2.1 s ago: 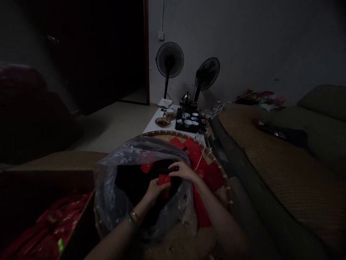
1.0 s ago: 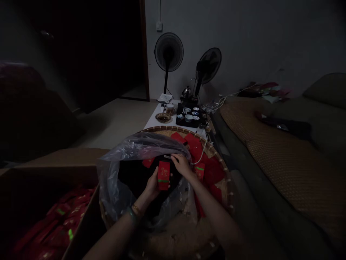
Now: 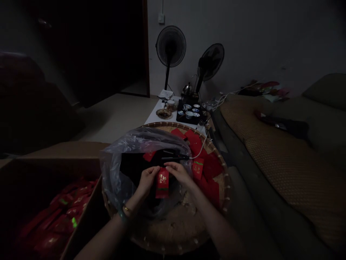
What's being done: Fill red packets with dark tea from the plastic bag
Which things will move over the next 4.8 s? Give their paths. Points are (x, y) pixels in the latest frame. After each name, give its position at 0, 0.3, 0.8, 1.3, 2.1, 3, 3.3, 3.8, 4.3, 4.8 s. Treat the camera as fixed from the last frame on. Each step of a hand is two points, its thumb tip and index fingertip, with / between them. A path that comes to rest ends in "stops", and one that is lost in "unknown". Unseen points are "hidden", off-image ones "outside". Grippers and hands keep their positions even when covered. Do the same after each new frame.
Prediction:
red tea packet: (162, 183) (161, 187) (36, 181) hidden hidden hidden hidden hidden hidden hidden
red tea packet: hidden hidden hidden (147, 157) (154, 173) (157, 176) (160, 175) (160, 180) (161, 180) (158, 185)
left hand: (161, 168)/(162, 171) (159, 173)/(159, 176) (70, 181)/(87, 169) (127, 176)/(130, 172) (151, 175)/(153, 173) (150, 180)/(152, 177) (154, 183)/(155, 176) (150, 180)/(149, 175) (149, 182)/(150, 181) (145, 181)/(150, 181)
right hand: (166, 168)/(165, 165) (163, 173)/(163, 172) (155, 166)/(153, 167) (145, 155)/(141, 148) (159, 168)/(155, 159) (162, 177)/(160, 177) (163, 177)/(162, 178) (164, 179)/(163, 179) (164, 179)/(158, 179) (164, 178)/(156, 183)

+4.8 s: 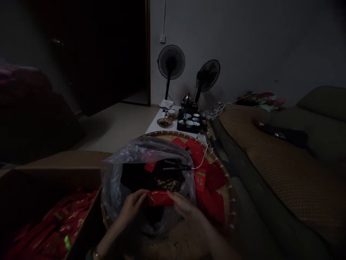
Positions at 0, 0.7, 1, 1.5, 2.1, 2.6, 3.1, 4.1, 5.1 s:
red tea packet: (161, 199) (154, 190) (146, 188) (144, 186) (142, 189) (144, 190) (145, 191) (144, 189) (149, 186)
handful of dark tea leaves: hidden hidden hidden hidden (162, 182) (163, 187) (162, 188) (161, 189) (157, 184)
left hand: (147, 193)/(151, 194) (151, 196)/(154, 184) (147, 193)/(146, 181) (147, 193)/(146, 178) (146, 194)/(144, 178) (146, 195)/(147, 180) (144, 193)/(147, 182) (148, 188)/(148, 180) (149, 185)/(150, 182)
right hand: (167, 190)/(158, 196) (169, 182)/(163, 184) (164, 201)/(161, 182) (160, 196)/(156, 188) (162, 187)/(160, 178) (167, 181)/(163, 180) (165, 182)/(161, 181) (164, 183)/(158, 181) (158, 190)/(151, 186)

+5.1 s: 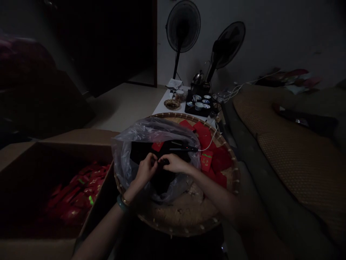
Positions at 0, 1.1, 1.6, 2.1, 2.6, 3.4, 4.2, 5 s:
red tea packet: (156, 163) (154, 161) (151, 162) (158, 163) (163, 171) (163, 174) (162, 179) (160, 171)
left hand: (156, 162)/(157, 160) (156, 163)/(156, 156) (152, 163)/(152, 155) (157, 171)/(154, 153) (162, 183)/(163, 176) (168, 179)/(167, 173) (169, 176)/(167, 176) (167, 170)/(165, 168)
right hand: (165, 167)/(158, 163) (165, 163)/(155, 154) (164, 166)/(156, 160) (165, 165)/(162, 166) (166, 165)/(171, 171) (167, 164)/(166, 157) (164, 167)/(165, 167) (178, 152)/(177, 141)

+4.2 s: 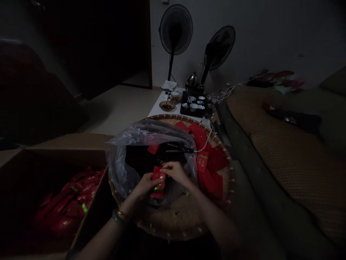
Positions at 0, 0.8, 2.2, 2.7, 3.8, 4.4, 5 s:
red tea packet: (158, 183) (156, 174) (172, 166) (172, 167) (164, 167) (160, 170) hidden
left hand: (165, 180)/(164, 180) (163, 173)/(161, 171) (171, 156)/(169, 152) (172, 158)/(169, 153) (163, 163)/(161, 159) (152, 158)/(156, 162) (90, 172)/(106, 159)
right hand: (160, 170)/(161, 171) (174, 154)/(173, 143) (175, 160)/(172, 153) (174, 159)/(172, 153) (169, 154)/(167, 152) (162, 174)/(163, 162) (167, 168)/(162, 170)

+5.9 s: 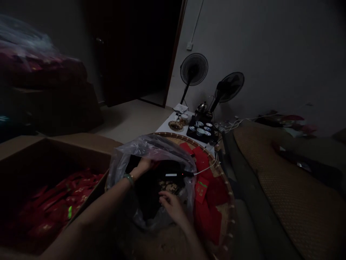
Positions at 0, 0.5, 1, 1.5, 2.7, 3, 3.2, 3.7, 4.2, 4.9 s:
red tea packet: (153, 160) (158, 200) (157, 204) (154, 206) (153, 205) (153, 206) (153, 206) (153, 210) (151, 210) (158, 193)
left hand: (154, 164)/(156, 162) (153, 187)/(155, 189) (156, 196)/(158, 185) (155, 195)/(157, 183) (153, 196)/(156, 187) (153, 196)/(156, 187) (154, 196)/(157, 188) (155, 198)/(158, 190) (154, 200)/(159, 189) (153, 195)/(157, 196)
right hand: (161, 197)/(159, 193) (161, 194)/(164, 179) (161, 196)/(159, 184) (161, 196)/(157, 187) (162, 195)/(158, 187) (162, 195)/(158, 188) (162, 195)/(159, 189) (163, 195)/(159, 192) (163, 195)/(161, 198) (164, 194)/(163, 195)

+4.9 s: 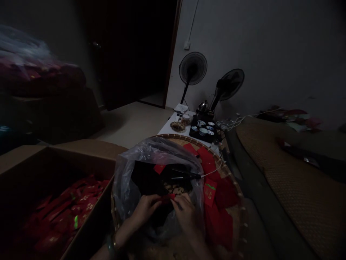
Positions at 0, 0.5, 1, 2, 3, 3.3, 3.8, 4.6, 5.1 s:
red tea packet: (167, 199) (168, 200) (165, 206) (158, 204) (146, 192) (146, 192) (143, 193) (147, 191) (157, 193)
handful of dark tea leaves: hidden hidden hidden hidden (156, 187) (156, 189) (163, 184) (169, 188) (171, 191)
left hand: (162, 201)/(165, 201) (162, 199)/(166, 195) (161, 201)/(160, 209) (154, 208)/(161, 195) (146, 194)/(150, 184) (145, 189)/(149, 185) (140, 187)/(144, 182) (147, 187)/(151, 184) (159, 190)/(165, 186)
right hand: (174, 200)/(172, 200) (168, 201)/(164, 199) (164, 209)/(160, 210) (166, 198)/(157, 199) (156, 194)/(154, 183) (157, 194)/(153, 188) (161, 187)/(161, 181) (173, 180)/(167, 180) (169, 182)/(164, 185)

